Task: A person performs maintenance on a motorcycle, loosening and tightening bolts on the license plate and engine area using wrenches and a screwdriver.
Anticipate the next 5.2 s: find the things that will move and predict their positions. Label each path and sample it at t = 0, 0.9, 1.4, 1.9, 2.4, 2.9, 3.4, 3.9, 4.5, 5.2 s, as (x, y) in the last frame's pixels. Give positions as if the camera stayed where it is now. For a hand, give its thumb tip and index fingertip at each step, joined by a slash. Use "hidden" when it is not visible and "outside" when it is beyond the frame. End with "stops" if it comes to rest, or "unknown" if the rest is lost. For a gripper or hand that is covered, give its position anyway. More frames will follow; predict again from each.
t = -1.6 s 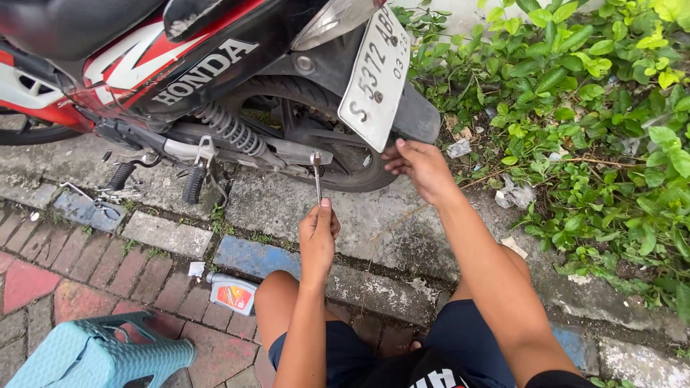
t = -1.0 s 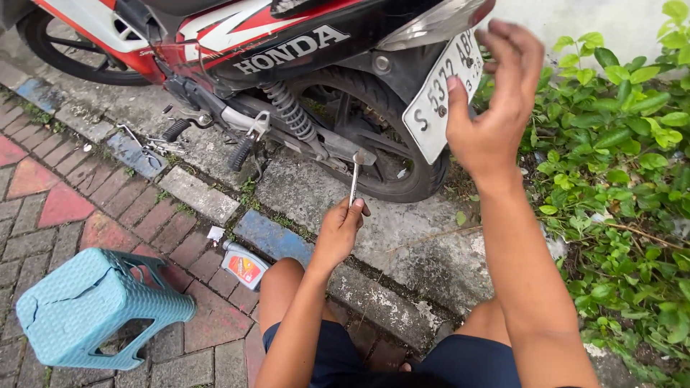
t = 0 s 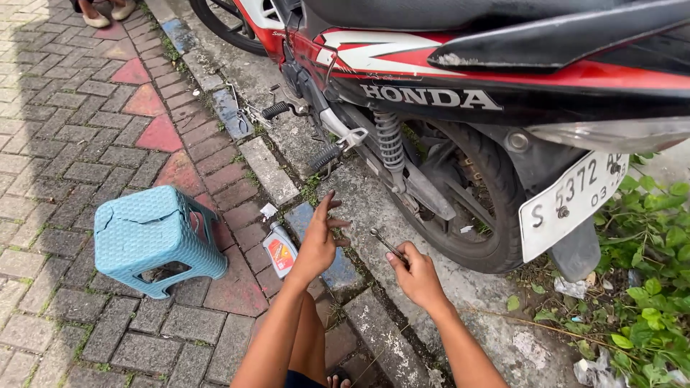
silver combination wrench: (389, 246) hidden hidden hidden hidden hidden hidden hidden (240, 14) outside

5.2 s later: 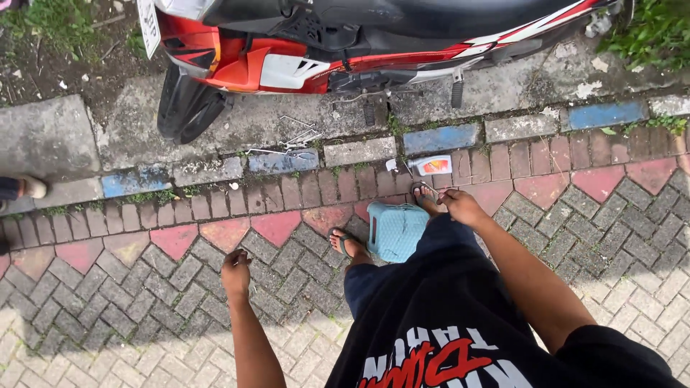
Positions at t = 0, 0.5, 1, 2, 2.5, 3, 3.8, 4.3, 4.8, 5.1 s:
silver combination wrench: (436, 192) (508, 169) (527, 160) (401, 127) (387, 139) (343, 145) (368, 129) (396, 124) hidden hidden
folding ribbed passenger footpeg: (457, 94) (457, 94) (457, 94) (457, 94) (457, 94) (457, 94) (449, 96) (427, 107) (408, 116) (405, 117)
left hand: (242, 253)/(242, 250) (383, 205)/(378, 203) (435, 169)/(424, 169) (376, 138)/(375, 135) (386, 136)/(386, 137) (342, 137)/(344, 139) (369, 126)/(370, 124) (404, 126)/(402, 130) (457, 80)/(460, 91) (451, 83)/(458, 90)
right hand: (442, 197)/(440, 204) (514, 173)/(506, 183) (533, 166)/(523, 168) (410, 131)/(406, 133) (390, 150)/(387, 147) (408, 143)/(407, 134) (455, 106)/(463, 100) (458, 111)/(464, 106) (454, 122)/(462, 115) (461, 112)/(467, 104)

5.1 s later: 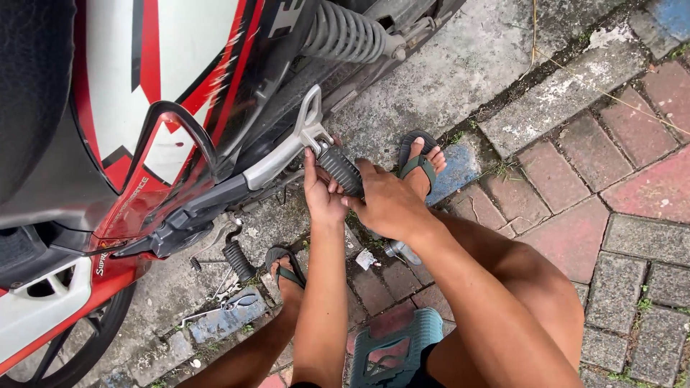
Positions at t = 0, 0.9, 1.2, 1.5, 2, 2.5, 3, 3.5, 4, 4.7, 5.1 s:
silver combination wrench: hidden hidden hidden hidden hidden hidden hidden (340, 180) (329, 184) (325, 166) (311, 147)
folding ribbed passenger footpeg: (341, 170) (338, 175) (336, 173) (337, 176) (343, 181) (344, 178) (360, 178) (358, 169) (365, 152) (327, 115) (326, 112)
left hand: (304, 147)/(333, 145) (305, 143)/(323, 144) (305, 147)/(330, 145) (302, 150)/(333, 144) (306, 150)/(331, 149) (314, 156)/(330, 155) (332, 158)/(346, 163) (333, 141)/(335, 155) (323, 149)/(331, 154) (313, 140)/(320, 136) (329, 134)/(327, 134)
right hand: (350, 199)/(367, 161) (349, 202)/(361, 188) (349, 199)/(363, 184) (349, 204)/(361, 198) (353, 209)/(366, 199) (349, 207)/(362, 200) (359, 200)/(364, 186) (350, 197)/(354, 181) (372, 163)/(378, 124) (341, 92)/(346, 69) (339, 90)/(344, 64)

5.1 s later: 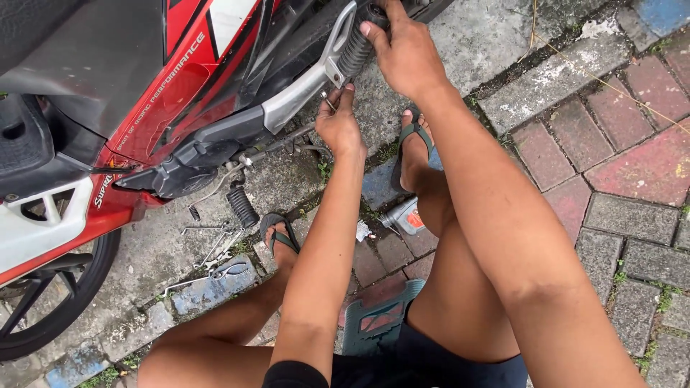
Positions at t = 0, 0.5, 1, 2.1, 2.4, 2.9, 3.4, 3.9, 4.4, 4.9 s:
silver combination wrench: (329, 102) (333, 99) (327, 93) (325, 107) (323, 103) (319, 111) (307, 126) (308, 129) (331, 130) (348, 111)
folding ribbed passenger footpeg: (360, 45) (360, 47) (363, 53) (347, 125) (344, 123) (345, 139) (348, 140) (354, 132) (354, 126) (359, 114)
left hand: (348, 89)/(345, 90) (349, 90)/(348, 95) (336, 85)/(333, 73) (327, 105)/(332, 95) (325, 99)/(329, 94) (326, 102)/(328, 96) (317, 119)/(312, 118) (315, 122)/(313, 118) (336, 127)/(325, 100) (354, 106)/(349, 85)
right hand: (371, 29)/(377, 4) (372, 32)/(382, 7) (383, 39)/(404, 20) (350, 90)/(343, 84) (346, 85)/(342, 84) (350, 102)/(341, 95) (342, 111)/(339, 101) (353, 104)/(349, 100) (362, 104)/(347, 91) (373, 101)/(367, 124)

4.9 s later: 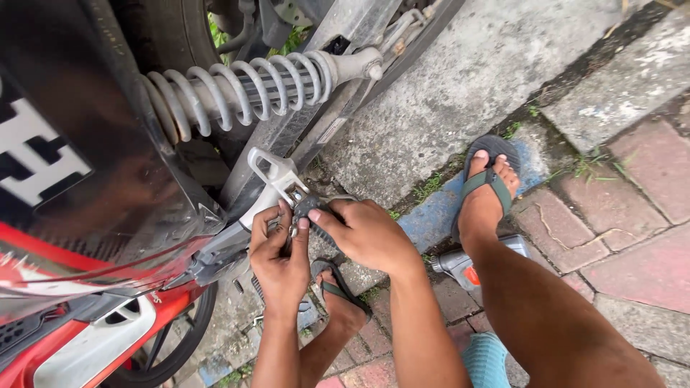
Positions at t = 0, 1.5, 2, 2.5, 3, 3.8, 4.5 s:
silver combination wrench: (293, 233) (313, 202) (312, 204) (303, 207) (303, 265) (241, 275) (206, 306)
folding ribbed passenger footpeg: (319, 217) (324, 209) (324, 209) (324, 209) (324, 209) (324, 209) (305, 215)
left hand: (302, 220)/(289, 201) (316, 204)/(300, 204) (313, 206)/(298, 193) (306, 204)/(289, 185) (312, 269)/(319, 252) (243, 278)/(252, 264) (210, 309)/(214, 295)
right hand: (319, 216)/(327, 231) outside outside outside unknown

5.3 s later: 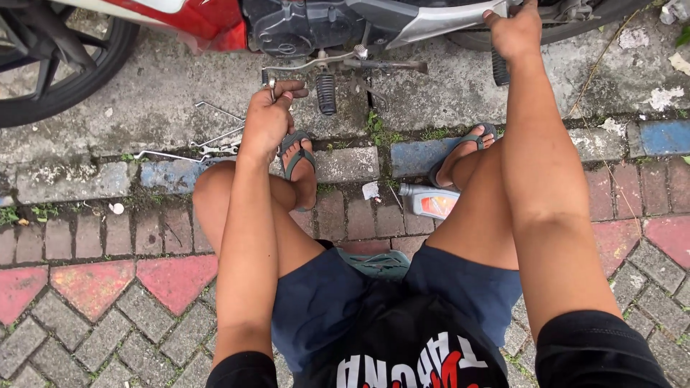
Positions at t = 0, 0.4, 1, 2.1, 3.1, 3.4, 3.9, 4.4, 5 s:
silver combination wrench: (273, 92) (267, 99) (275, 99) (271, 87) (272, 82) (264, 80) (286, 69) (270, 61) (272, 62)
folding ribbed passenger footpeg: (500, 65) (503, 60) (503, 58) (499, 37) stops
metal motorcycle side stand: (394, 66) (394, 66) (394, 66) (377, 52) (343, 101) (332, 98) (344, 46) stops
left hand: (287, 97)/(302, 87) (283, 105)/(297, 93) (289, 102)/(305, 93) (285, 88)/(305, 77) (283, 81)/(304, 67) (277, 82)/(297, 67) (299, 70)/(319, 58) (285, 64)/(305, 48) (291, 63)/(304, 51)
right hand: (492, 15)/(517, 2) (496, 29)/(518, 11) (504, 39)/(511, 36) (402, 87)/(408, 48) (333, 142)/(345, 122) (329, 134)/(338, 127) (366, 57)/(369, 51) (365, 66)/(365, 62) (401, 46)/(416, 7)

